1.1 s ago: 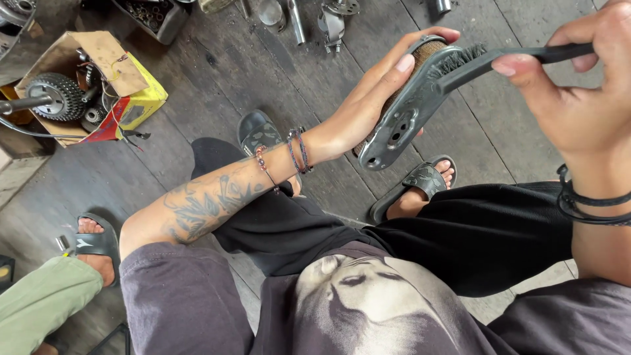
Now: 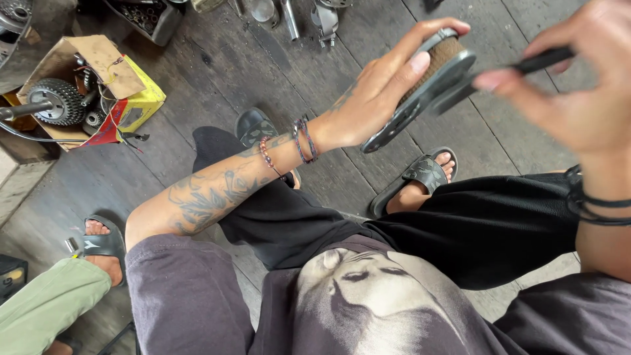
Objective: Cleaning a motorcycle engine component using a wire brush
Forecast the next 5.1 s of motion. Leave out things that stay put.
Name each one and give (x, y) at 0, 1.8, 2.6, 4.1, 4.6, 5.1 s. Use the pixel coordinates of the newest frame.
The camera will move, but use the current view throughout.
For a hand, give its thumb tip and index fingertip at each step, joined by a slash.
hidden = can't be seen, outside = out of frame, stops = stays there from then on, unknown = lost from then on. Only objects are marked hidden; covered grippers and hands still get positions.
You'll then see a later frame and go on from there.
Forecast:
oval gray metal air filter: (419, 94) (418, 79) (411, 84) (403, 79) (402, 78) (404, 73)
black-handled wire brush: (508, 73) (596, 6) (459, 87) (482, 48) (486, 48) (474, 55)
left hand: (426, 56)/(463, 31) (412, 23)/(454, 2) (402, 28)/(449, 6) (390, 31)/(431, 5) (388, 27)/outside (385, 25)/outside
right hand: (470, 83)/(520, 67) outside/(587, 55) (483, 91)/(491, 78) (482, 72)/(496, 67) (487, 72)/(499, 62) (479, 75)/(489, 73)

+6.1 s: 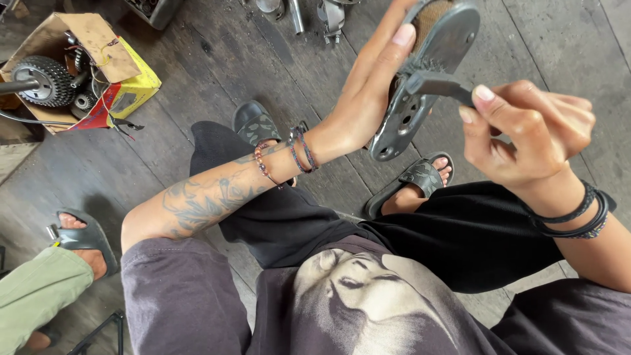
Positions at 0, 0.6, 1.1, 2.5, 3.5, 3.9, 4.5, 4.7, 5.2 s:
oval gray metal air filter: (425, 75) (417, 67) (424, 77) (396, 69) (401, 87) (407, 95) (408, 98) (412, 100) (408, 96)
black-handled wire brush: (463, 94) (484, 72) (479, 96) (446, 77) (435, 137) (413, 165) (400, 177) (418, 164) (418, 162)
left hand: (405, 29)/outside (398, 17)/outside (408, 20)/outside (379, 4)/(425, 8) (372, 60)/(409, 19) (379, 73)/(411, 28) (388, 71)/(428, 40) (393, 68)/(432, 38) (389, 64)/(426, 37)
right hand: (472, 102)/(485, 93) (492, 91)/(511, 82) (493, 99)/(515, 103) (458, 97)/(437, 110) (449, 152)/(430, 158) (412, 171)/(414, 176) (398, 177)/(402, 186) (410, 165)/(407, 171) (411, 166)/(411, 175)

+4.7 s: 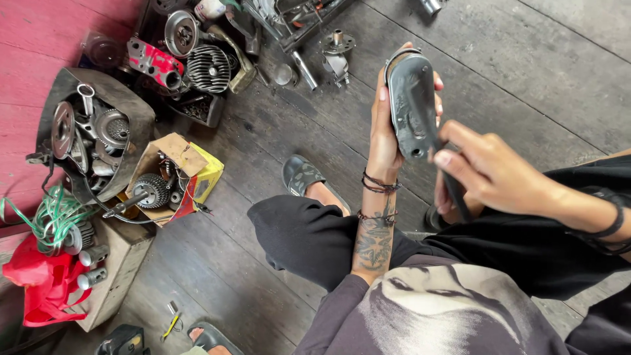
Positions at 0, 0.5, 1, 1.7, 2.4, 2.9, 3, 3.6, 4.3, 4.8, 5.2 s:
oval gray metal air filter: (411, 105) (408, 103) (404, 106) (407, 107) (397, 106) (407, 104) (411, 105) (415, 113) (415, 111) (407, 113) (408, 110)
black-handled wire brush: (441, 158) (441, 155) (426, 167) (446, 158) (458, 139) (465, 78) (467, 91) (457, 86) (472, 55) (463, 85) (475, 65)
left hand: (382, 87)/(408, 50) (378, 85)/(405, 51) (380, 87)/(405, 54) (383, 87)/(404, 58) (370, 87)/(390, 60) (384, 90)/(399, 51) (386, 94)/(402, 50) (393, 98)/(413, 55) (394, 98)/(413, 51) (383, 98)/(402, 53) (380, 98)/(402, 53)
right hand: (432, 161)/(433, 168) (435, 162)/(440, 170) (427, 167)/(438, 174) (441, 152)/(448, 161) (470, 144)/(463, 141) (453, 71)/(500, 55) (436, 103)/(481, 76) (427, 82)/(476, 65) (449, 67)/(495, 48) (435, 84)/(486, 69) (435, 84)/(489, 63)

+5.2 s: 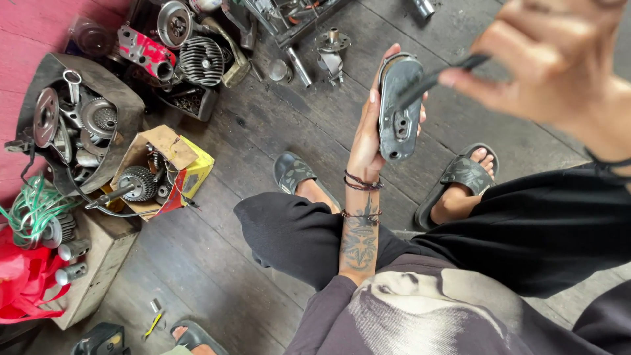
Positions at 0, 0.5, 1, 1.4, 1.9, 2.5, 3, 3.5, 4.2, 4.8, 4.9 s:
black-handled wire brush: (466, 65) (471, 59) (464, 64) (458, 63) (458, 58) (464, 59) (447, 81) (448, 93) (477, 50) (467, 82) (470, 77)
right hand: (427, 82)/(479, 63) (438, 71)/(493, 56) (434, 73)/(484, 54) (419, 81)/(463, 62) (423, 77)/(471, 62) (426, 85)/(470, 65) (417, 91)/(461, 73) (416, 99)/(462, 86) (445, 64)/(501, 49) (435, 81)/(500, 69) (437, 76)/(495, 65)

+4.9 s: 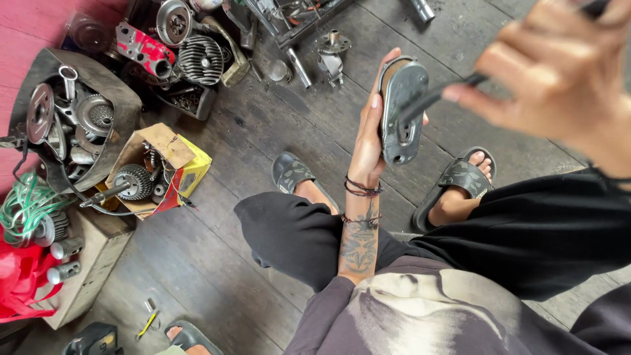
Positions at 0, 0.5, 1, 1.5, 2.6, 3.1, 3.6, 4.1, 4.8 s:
black-handled wire brush: (472, 80) (462, 94) (450, 115) (440, 122) (462, 93) (469, 86) (477, 66) (479, 41) (463, 76)
right hand: (439, 78)/(497, 68) (430, 93)/(493, 78) (418, 116)/(477, 104) (410, 126)/(458, 112) (429, 96)/(485, 83) (433, 94)/(497, 82) (437, 81)/(492, 67) (454, 58)/(496, 42) (434, 80)/(483, 66)

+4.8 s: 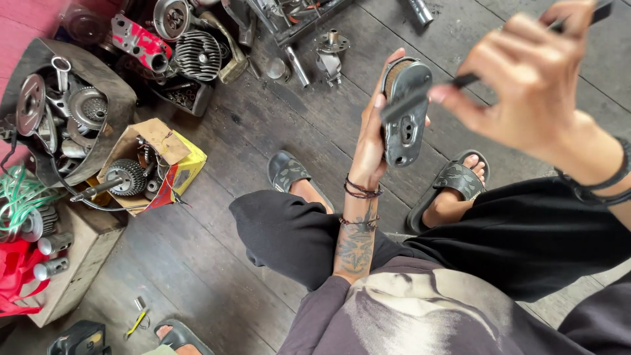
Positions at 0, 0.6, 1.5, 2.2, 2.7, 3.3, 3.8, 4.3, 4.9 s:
oval gray metal air filter: (405, 112) (402, 114) (400, 114) (395, 113) (390, 111) (388, 108) (382, 105) (399, 108) (399, 109)
black-handled wire brush: (463, 80) (472, 71) (480, 55) (477, 90) (473, 92) (461, 125) (458, 133) (448, 130) (452, 123)
left hand: (379, 98)/(398, 55) (376, 96)/(393, 54) (374, 98)/(393, 54) (367, 98)/(387, 55) (362, 96)/(380, 56) (361, 92)/(374, 58) (354, 93)/(383, 69) (370, 96)/(400, 77) (369, 98)/(392, 77)
right hand: (435, 84)/(483, 71) (444, 68)/(492, 66) (451, 75)/(503, 62) (439, 101)/(499, 85) (436, 114)/(491, 96) (426, 131)/(484, 119) (425, 134)/(481, 123) (417, 134)/(468, 120) (422, 119)/(481, 108)

